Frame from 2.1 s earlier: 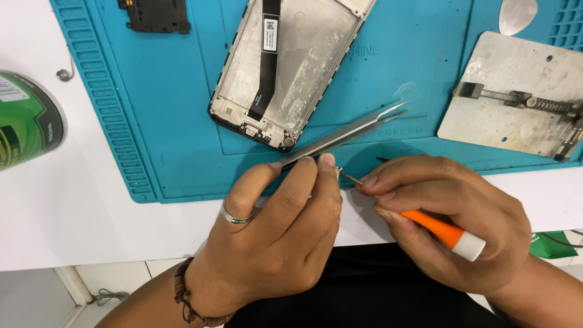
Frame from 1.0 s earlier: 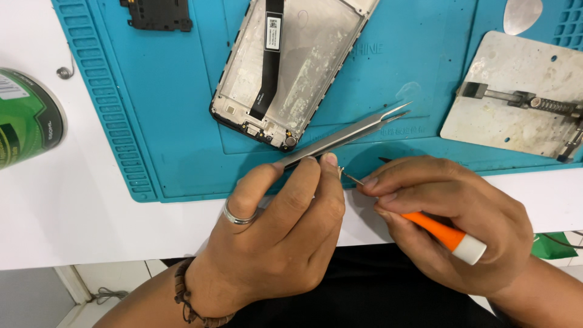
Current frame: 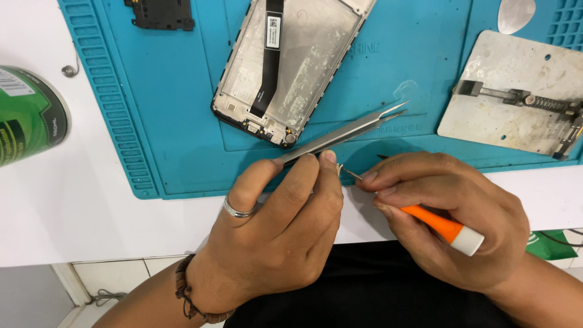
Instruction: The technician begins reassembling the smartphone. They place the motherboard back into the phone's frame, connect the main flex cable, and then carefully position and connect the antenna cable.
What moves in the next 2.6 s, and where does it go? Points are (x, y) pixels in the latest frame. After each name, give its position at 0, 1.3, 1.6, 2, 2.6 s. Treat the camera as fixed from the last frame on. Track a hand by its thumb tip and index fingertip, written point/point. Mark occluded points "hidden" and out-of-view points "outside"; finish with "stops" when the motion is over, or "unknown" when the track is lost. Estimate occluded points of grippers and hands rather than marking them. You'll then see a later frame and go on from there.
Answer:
orange precision screwdriver with white cap: (420, 213) outside outside outside (416, 195)
tiny metallic phone component: (340, 168) outside outside outside (348, 308)
left hand: (339, 184)/(336, 166) outside outside outside (343, 301)/(346, 316)
right hand: (386, 205)/(382, 196) outside outside outside (405, 203)/(418, 193)

